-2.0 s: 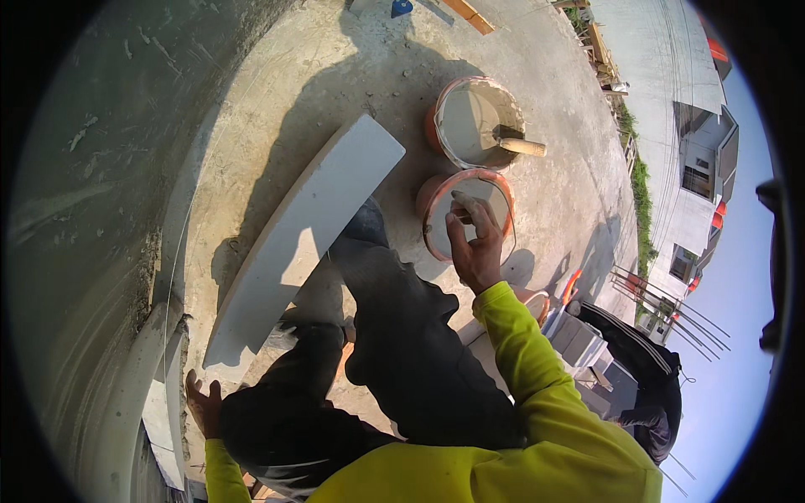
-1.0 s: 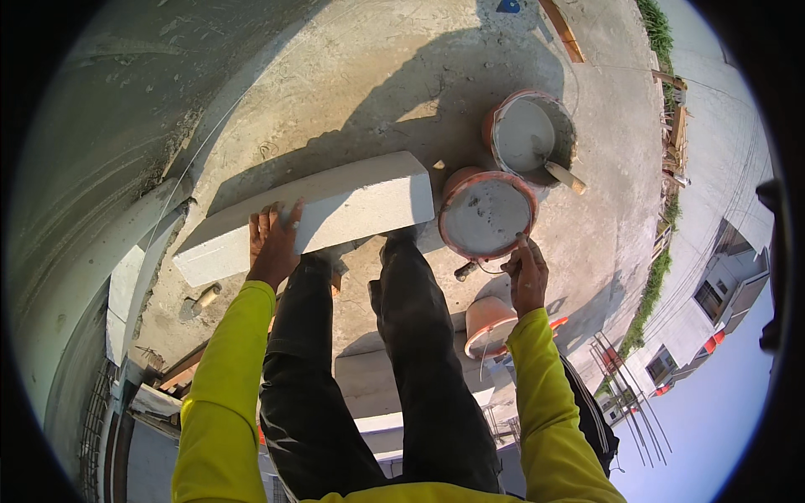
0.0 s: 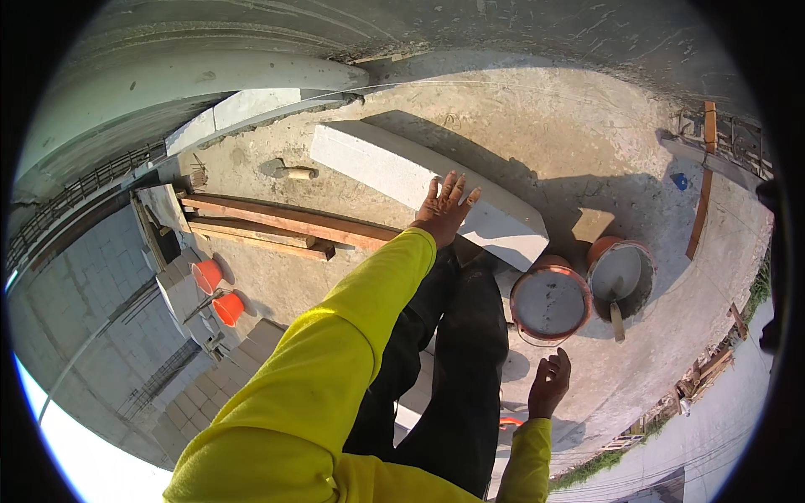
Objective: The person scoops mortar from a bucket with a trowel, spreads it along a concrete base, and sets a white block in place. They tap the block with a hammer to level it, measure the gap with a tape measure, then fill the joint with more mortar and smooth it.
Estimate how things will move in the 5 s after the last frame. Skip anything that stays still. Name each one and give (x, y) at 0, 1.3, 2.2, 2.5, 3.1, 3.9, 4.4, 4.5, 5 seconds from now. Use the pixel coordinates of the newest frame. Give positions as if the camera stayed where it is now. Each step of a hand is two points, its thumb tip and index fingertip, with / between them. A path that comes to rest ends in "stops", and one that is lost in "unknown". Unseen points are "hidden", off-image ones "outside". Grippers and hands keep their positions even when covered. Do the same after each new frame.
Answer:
long white concrete block: (425, 186) (384, 213) stops
wooden-handled pointed trowel: (286, 170) (286, 170) (306, 187) (537, 373) (592, 352) (655, 208) (608, 221) (603, 218) (557, 199)
orange mortar bucket with wire handle: (550, 301) (550, 301) (550, 301) (550, 301) (549, 299) (586, 179) stops
left hand: (452, 227)/(476, 189) (320, 186)/(315, 167) (302, 232)/(282, 198) (437, 341)/(451, 308) (369, 303)/(370, 283) (423, 260)/(426, 243) (517, 175)/(517, 161) (531, 162)/(532, 154) (537, 170)/(542, 165)
right hand: (545, 362)/(559, 349) (434, 238)/(409, 203) (346, 238)/(361, 221) (499, 361)/(503, 356) (563, 345)/(564, 345) (621, 212)/(619, 211) (596, 251)/(613, 239) (588, 243)/(606, 231) (549, 209)/(555, 210)

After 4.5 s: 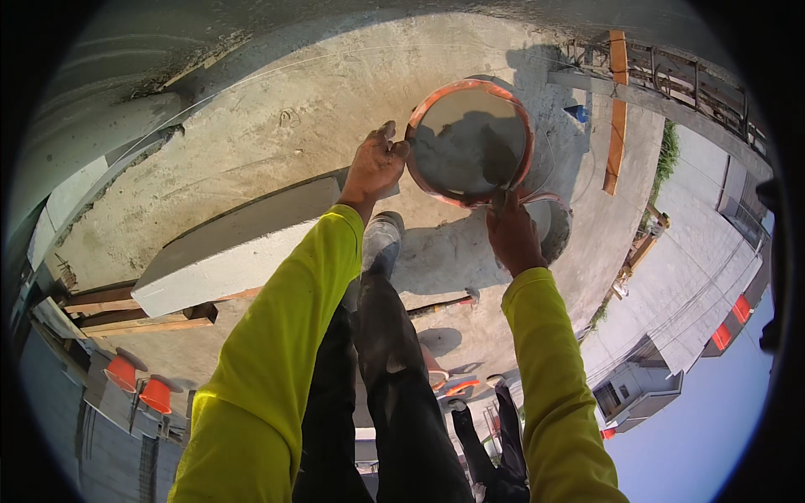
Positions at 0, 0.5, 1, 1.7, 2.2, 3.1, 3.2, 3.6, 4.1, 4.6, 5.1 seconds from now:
wooden-handled pointed trowel: (501, 179) (440, 175) (467, 181) (345, 141) (240, 74) (237, 101) (234, 94) (224, 101) (517, 172) (512, 148) (465, 177)
left hand: (397, 140)/(396, 128) (408, 147)/(411, 139) (316, 193)/(303, 160) (285, 261)/(246, 227) (282, 263)/(245, 229) (284, 256)/(237, 221) (284, 255)/(237, 221) (283, 253)/(237, 220) (262, 234)/(236, 201) (409, 124)/(406, 114) (426, 160)/(422, 159)
right hand: (491, 212)/(507, 192) (435, 190)/(440, 187) (463, 217)/(462, 212) (367, 163)/(370, 155) (275, 90)/(265, 67) (290, 108)/(267, 95) (276, 101)/(253, 84) (265, 107)/(245, 94) (550, 232)/(545, 193) (521, 190)/(522, 160) (463, 212)/(468, 190)

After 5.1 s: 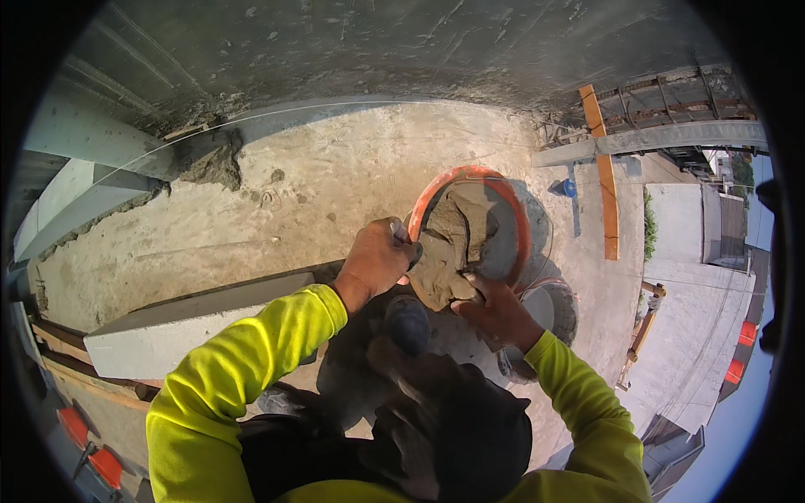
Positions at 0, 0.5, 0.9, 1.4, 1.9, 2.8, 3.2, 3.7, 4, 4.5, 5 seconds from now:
wooden-handled pointed trowel: (458, 267) (486, 276) (337, 155) (438, 158) (488, 220) (464, 291) (499, 288) (370, 136) (367, 115) (516, 254) (468, 298)
orange mortar bucket with wire handle: (469, 235) (456, 244) (439, 254) (454, 247) (458, 243) (479, 252) (466, 250) (454, 250) (453, 253) (469, 250) (476, 252)
left hand: (413, 247)/(409, 248) (395, 256)/(401, 255) (364, 285)/(360, 270) (397, 254)/(390, 243) (400, 236)/(402, 236) (428, 263)/(431, 260) (406, 259)/(414, 256) (402, 274)/(398, 270) (401, 270)/(397, 267) (415, 266)/(416, 264) (423, 268)/(423, 267)
right hand: (458, 308)/(461, 284) (512, 326)/(499, 310) (358, 175)/(360, 159) (488, 214)/(472, 172) (503, 250)/(493, 235) (471, 331)/(471, 308) (515, 337)/(509, 299) (404, 162)/(394, 143) (413, 144)/(391, 114) (539, 294)/(532, 259) (481, 342)/(477, 306)

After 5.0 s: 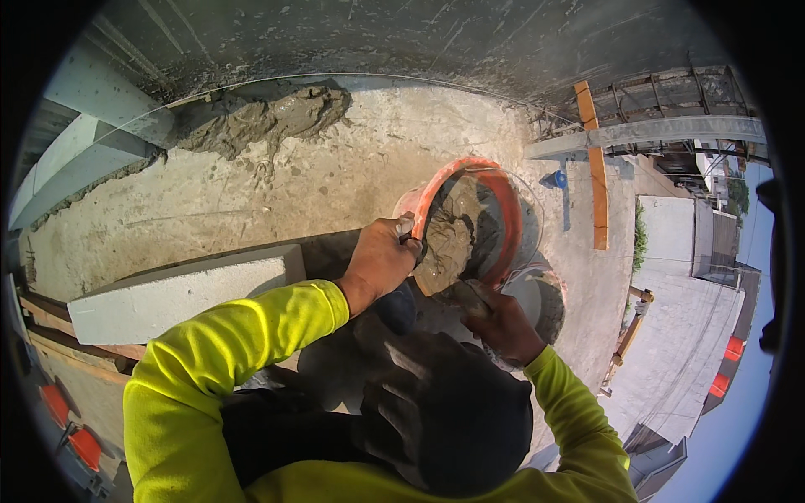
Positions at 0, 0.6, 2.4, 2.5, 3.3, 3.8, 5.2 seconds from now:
wooden-handled pointed trowel: (455, 277) (481, 221) (486, 183) (486, 166) (447, 120) (285, 125) (451, 124)
orange mortar bucket with wire handle: (465, 229) (446, 229) (449, 235) (448, 236) (428, 237) stops
left hand: (412, 242)/(412, 242) (385, 250)/(393, 250) (397, 269)/(399, 265) (396, 269)/(398, 265) (272, 268)/(283, 225) (162, 295)/(141, 266) (159, 297)/(148, 271)
right hand: (468, 322)/(465, 285) (511, 276)/(499, 239) (517, 252)/(508, 214) (516, 227)/(506, 190) (458, 118)/(452, 118) (285, 124)/(291, 134) (461, 146)/(461, 124)

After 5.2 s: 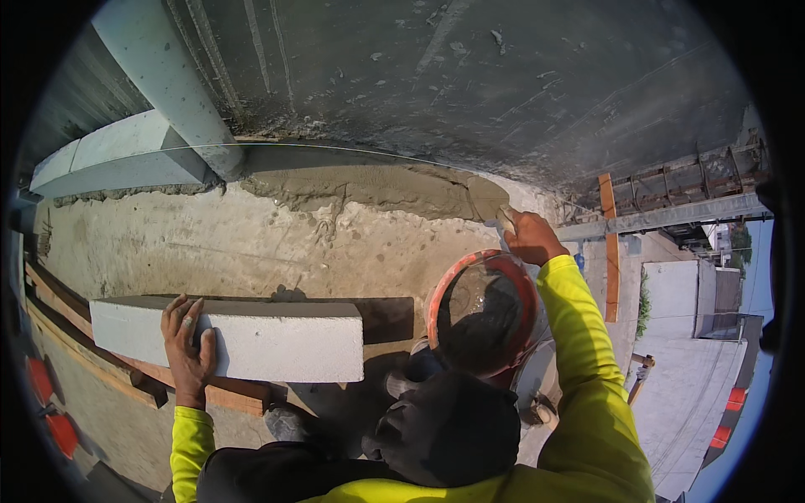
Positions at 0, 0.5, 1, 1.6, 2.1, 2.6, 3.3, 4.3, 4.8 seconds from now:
long white concrete block: (229, 338) (229, 338) (229, 338) (229, 338) (219, 326) (225, 319) (247, 301) (463, 105) (416, 127)
wooden-handled pointed trowel: (497, 211) (487, 206) (536, 231) (500, 310) hidden hidden hidden (509, 338) (509, 338)
left hand: (210, 328)/(200, 300) (207, 329)/(198, 301) (209, 329)/(197, 300) (212, 356)/(172, 298) (174, 357)/(158, 290) (191, 357)/(181, 288) (172, 361)/(170, 254) (367, 93)/(462, 29) (330, 135)/(400, 70)
right hand: (505, 233)/(504, 211) (503, 234)/(498, 212) (560, 274)/(559, 245) (499, 338)/(500, 303) (330, 372)/(270, 323) (333, 341)/(278, 288) (475, 336)/(407, 263) (595, 189)/(580, 115) (532, 187)/(504, 120)

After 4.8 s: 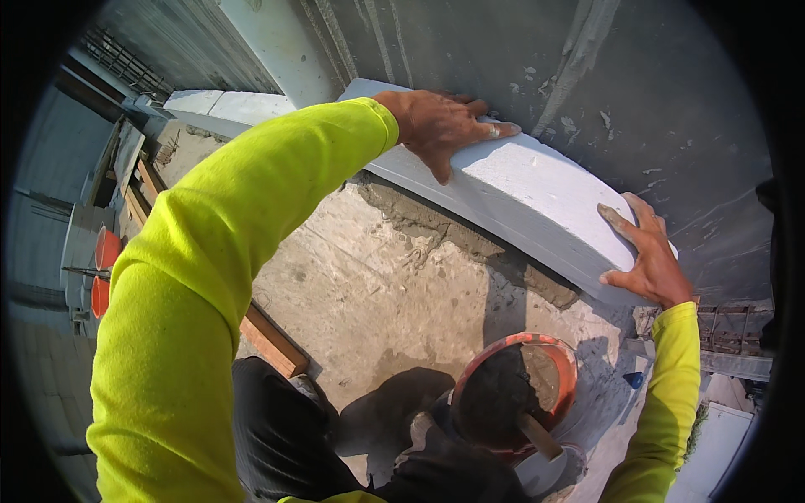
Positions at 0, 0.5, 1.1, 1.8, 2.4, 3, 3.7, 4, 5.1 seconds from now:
long white concrete block: (516, 195) (498, 208) (496, 209) (487, 208) (494, 211) (490, 206) (489, 195) stops
left hand: (438, 177)/(516, 133) (428, 197)/(493, 155) (436, 201)/(495, 156) (425, 204)/(476, 152) (418, 197)/(471, 149) (429, 220)/(454, 163) (332, 185)/(327, 172) (334, 189)/(329, 174) (257, 294)/(260, 276)
right hand: (610, 289)/(604, 211) (586, 285)/(575, 218) (584, 288)/(574, 222) (572, 292)/(568, 223) (613, 257)/(616, 234) (614, 359)/(632, 327) (459, 213)/(468, 175) (390, 134)/(402, 105) (449, 422)/(442, 410)

